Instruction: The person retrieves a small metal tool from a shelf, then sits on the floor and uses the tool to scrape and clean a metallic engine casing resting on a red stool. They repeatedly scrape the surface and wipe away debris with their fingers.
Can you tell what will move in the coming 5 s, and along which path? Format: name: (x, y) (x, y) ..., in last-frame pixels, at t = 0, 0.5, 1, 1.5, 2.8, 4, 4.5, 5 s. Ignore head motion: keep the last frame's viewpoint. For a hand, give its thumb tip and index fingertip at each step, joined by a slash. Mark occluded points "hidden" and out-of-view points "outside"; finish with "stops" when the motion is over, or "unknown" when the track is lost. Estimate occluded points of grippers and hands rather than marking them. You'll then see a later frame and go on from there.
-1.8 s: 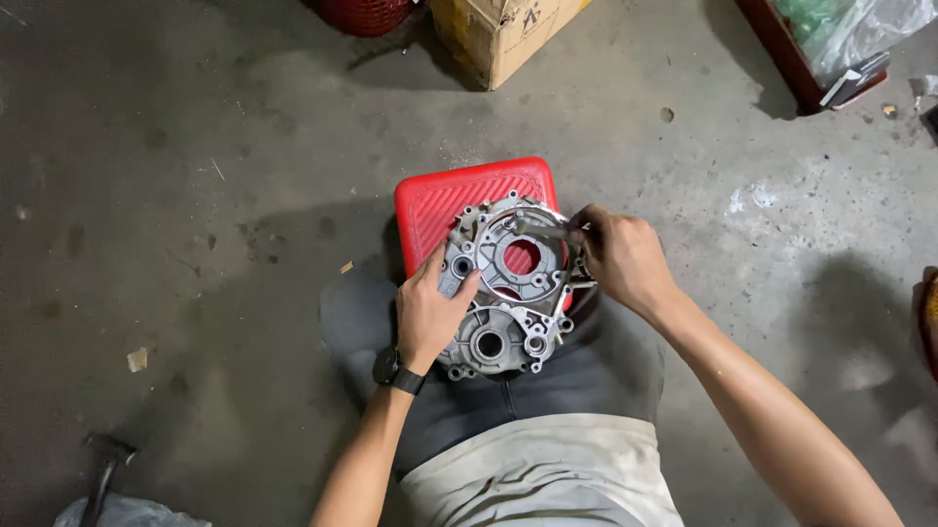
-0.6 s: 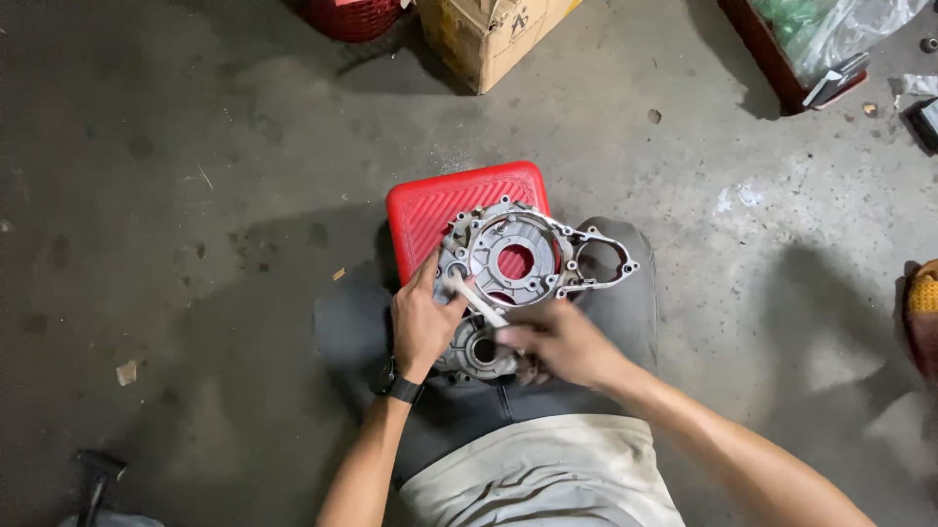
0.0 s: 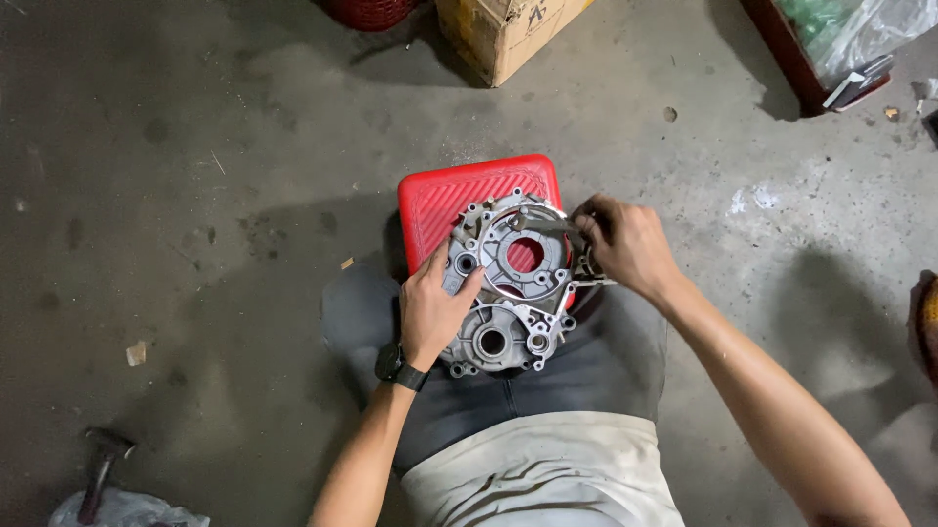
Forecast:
open-end steel wrench: (554, 227) (553, 207) (515, 256) (567, 229) (509, 248) (546, 243) (540, 251) (515, 256)
right hand: (585, 218)/(585, 213) (581, 193)/(574, 189) (505, 296)/(523, 274) (600, 233)/(601, 242) (502, 299)/(519, 269) (578, 258)/(576, 253) (561, 291)/(565, 277) (508, 298)/(526, 284)

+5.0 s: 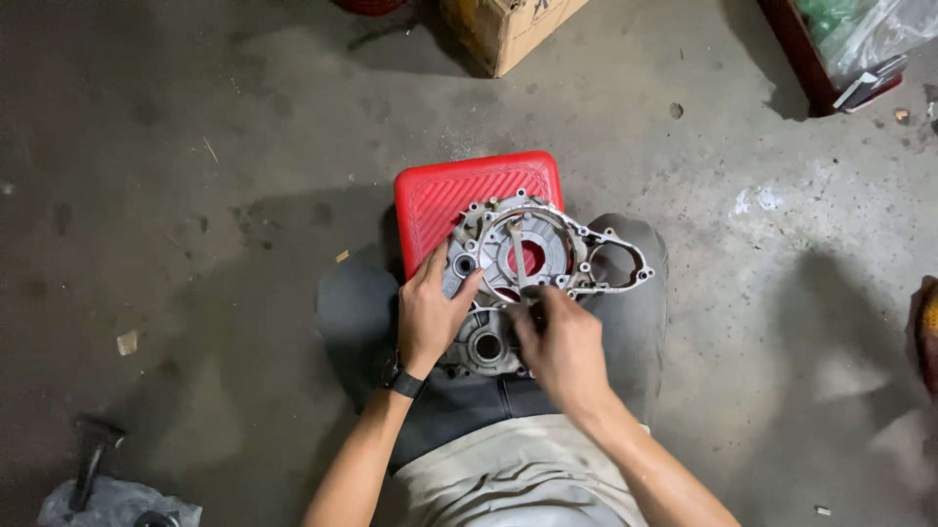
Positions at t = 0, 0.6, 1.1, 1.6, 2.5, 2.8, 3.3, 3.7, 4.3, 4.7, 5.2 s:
silver metal engine casing: (509, 285) (502, 287) (503, 273) (503, 263) (505, 256) (505, 259) (508, 264) (510, 266) (505, 270) (511, 264) (508, 263)
open-end steel wrench: (520, 268) (590, 259) (586, 211) (565, 182) (588, 198) (590, 205) (664, 196) (582, 264) (549, 240) stops
left hand: (478, 272)/(444, 236) (472, 272)/(441, 236) (477, 252)/(443, 204) (475, 242)/(436, 202) (473, 233)/(434, 203) (475, 235)/(437, 205) (480, 240)/(439, 208) (482, 243)/(445, 209) (481, 246)/(441, 214) (487, 239)/(449, 208) (488, 238)/(452, 200)
right hand: (510, 310)/(529, 296) (623, 274)/(619, 267) (616, 197)/(612, 198) (584, 172)/(584, 174) (618, 238)/(612, 199) (616, 236)/(612, 203) (702, 209)/(691, 221) (615, 286)/(616, 311) (565, 258)/(562, 282) (554, 304)/(569, 256) (581, 292)/(541, 272)

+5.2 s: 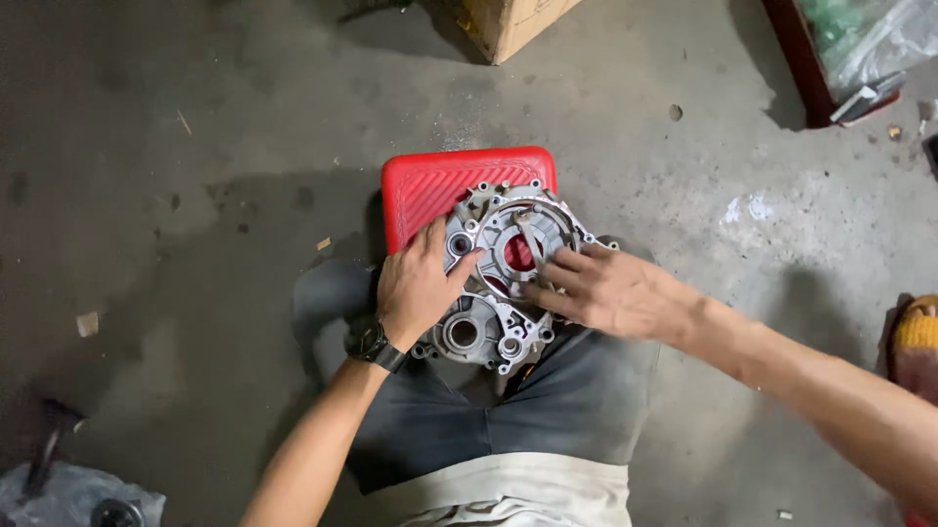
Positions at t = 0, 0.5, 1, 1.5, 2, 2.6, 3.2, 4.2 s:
silver metal engine casing: (500, 278) (497, 278) (487, 283) (483, 289) (462, 264) (489, 281) (500, 270) (487, 255)
open-end steel wrench: (535, 250) (528, 245) (517, 257) (514, 270) (478, 230) (496, 243) (525, 238) (529, 241)
left hand: (479, 255)/(441, 216) (476, 253)/(436, 214) (467, 258)/(425, 219) (461, 264)/(419, 228) (420, 259)/(383, 246) (467, 364)/(402, 321) (530, 301)/(503, 230) (546, 291)/(512, 232)
right hand: (571, 307)/(532, 287) (568, 330)/(526, 273) (556, 336)/(522, 281) (545, 339)/(510, 286) (530, 275)/(518, 241) (544, 261)/(539, 225) (547, 319)/(547, 220) (553, 309)/(564, 249)

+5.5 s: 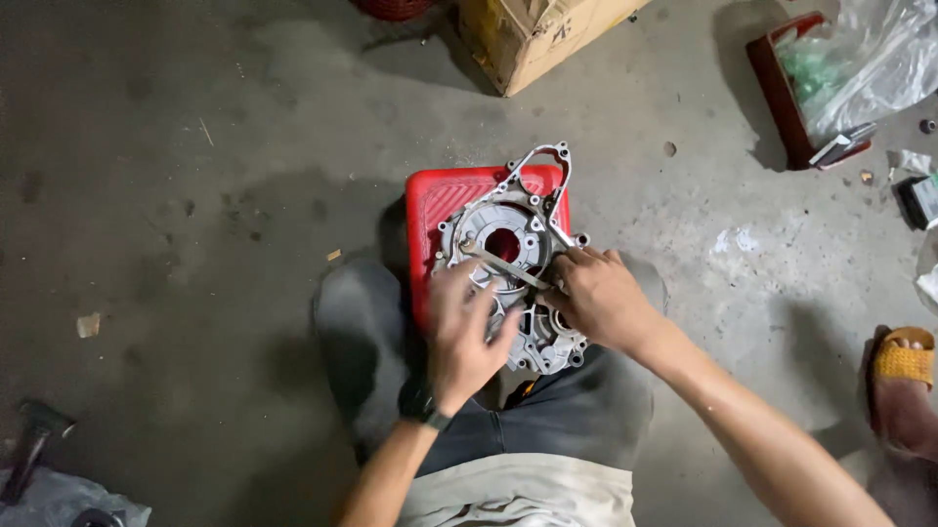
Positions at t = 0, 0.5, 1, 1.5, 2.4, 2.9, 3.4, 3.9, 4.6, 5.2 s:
silver metal engine casing: (513, 268) (504, 236) (503, 181) (474, 173) (448, 149) (437, 165) (438, 160) (447, 156) (444, 160) (441, 168)
open-end steel wrench: (513, 269) (575, 37) (626, 106) (619, 177) (528, 95) (522, 115) (525, 89) (531, 98) (526, 124) (562, 141)
left hand: (514, 315)/(492, 285) (501, 289)/(428, 265) (440, 161)/(423, 136) (445, 115)/(415, 96) (495, 201)/(425, 117) (368, 156)/(322, 138) (382, 159)/(356, 149) (390, 153)/(364, 141) (385, 158)/(364, 147) (384, 168)/(356, 149)
right hand: (551, 303)/(562, 277) (589, 91)/(568, 93) (641, 151)/(629, 159) (641, 201)/(627, 202) (554, 73)/(552, 89) (545, 104)/(538, 117) (538, 167)/(545, 79) (547, 162)/(557, 103) (540, 125)/(544, 131) (582, 131)/(576, 137)

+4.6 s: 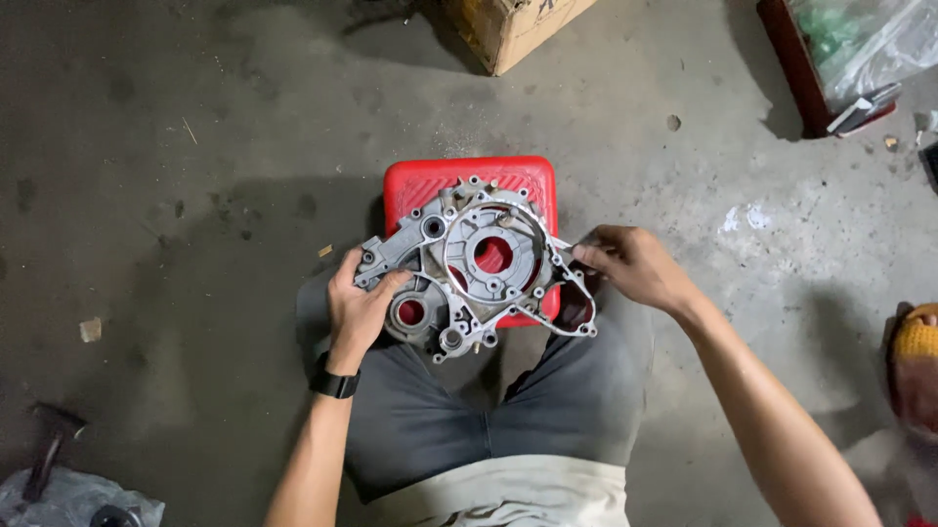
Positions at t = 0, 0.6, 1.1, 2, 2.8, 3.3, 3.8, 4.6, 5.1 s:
silver metal engine casing: (469, 274) (463, 285) (461, 288) (469, 274) (485, 268) (495, 257) (497, 264) (496, 249) (513, 239)
open-end steel wrench: (564, 246) (605, 263) (550, 232) (571, 223) (577, 256) (667, 227) (612, 213) (603, 199) (616, 193)
left hand: (405, 270)/(387, 252) (402, 284)/(377, 257) (401, 286)/(379, 261) (406, 265)/(385, 241) (421, 252)/(398, 228) (428, 254)/(404, 231) (435, 257)/(412, 236) (433, 242)/(410, 218) (453, 228)/(427, 204)
right hand: (578, 255)/(585, 253) (628, 260)/(621, 259) (571, 227)/(569, 222) (571, 301)/(604, 230) (586, 287)/(594, 254) (693, 243)/(681, 248) (639, 212)/(635, 205) (605, 283)/(631, 196) (616, 267)/(645, 210)

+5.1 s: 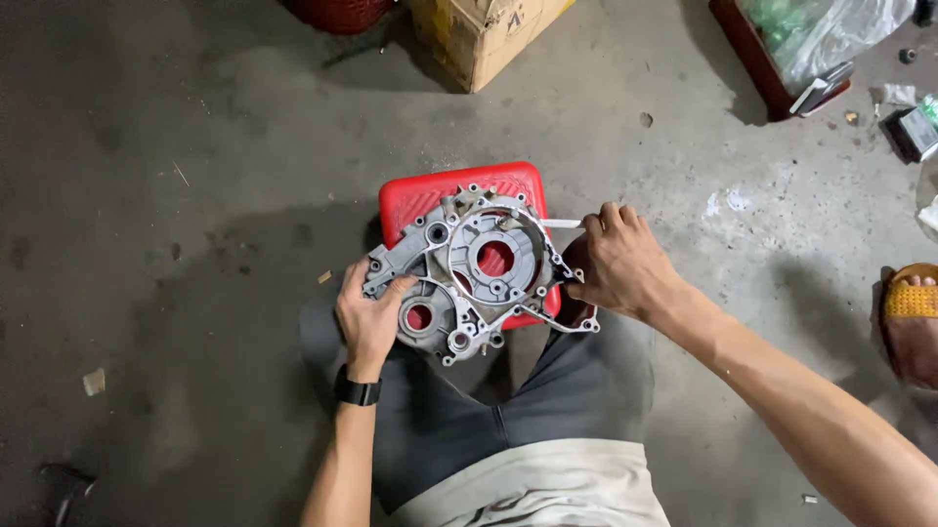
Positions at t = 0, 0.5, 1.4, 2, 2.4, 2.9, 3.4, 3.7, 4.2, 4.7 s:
silver metal engine casing: (472, 278) (478, 280) (481, 299) (481, 301) (485, 293) (487, 305) stops
open-end steel wrench: (563, 222) (565, 255) (603, 257) (556, 240) (556, 227) (620, 241) (588, 244) (581, 240) (572, 262) (576, 286)
left hand: (412, 276)/(384, 256) (417, 277)/(389, 255) (418, 302)/(398, 284) (420, 305)/(396, 289) (424, 300)/(394, 290) (430, 306)/(403, 294) (434, 306)/(409, 293) (436, 305)/(409, 287) (432, 308)/(406, 292) (427, 309)/(404, 291)
right hand: (573, 293)/(592, 235) (571, 292)/(585, 263) (630, 256)/(625, 251) (576, 237)/(572, 229) (572, 228)/(569, 220) (633, 247)/(628, 246) (597, 253)/(590, 237) (592, 246)/(582, 231) (589, 266)/(580, 255) (580, 300)/(577, 276)

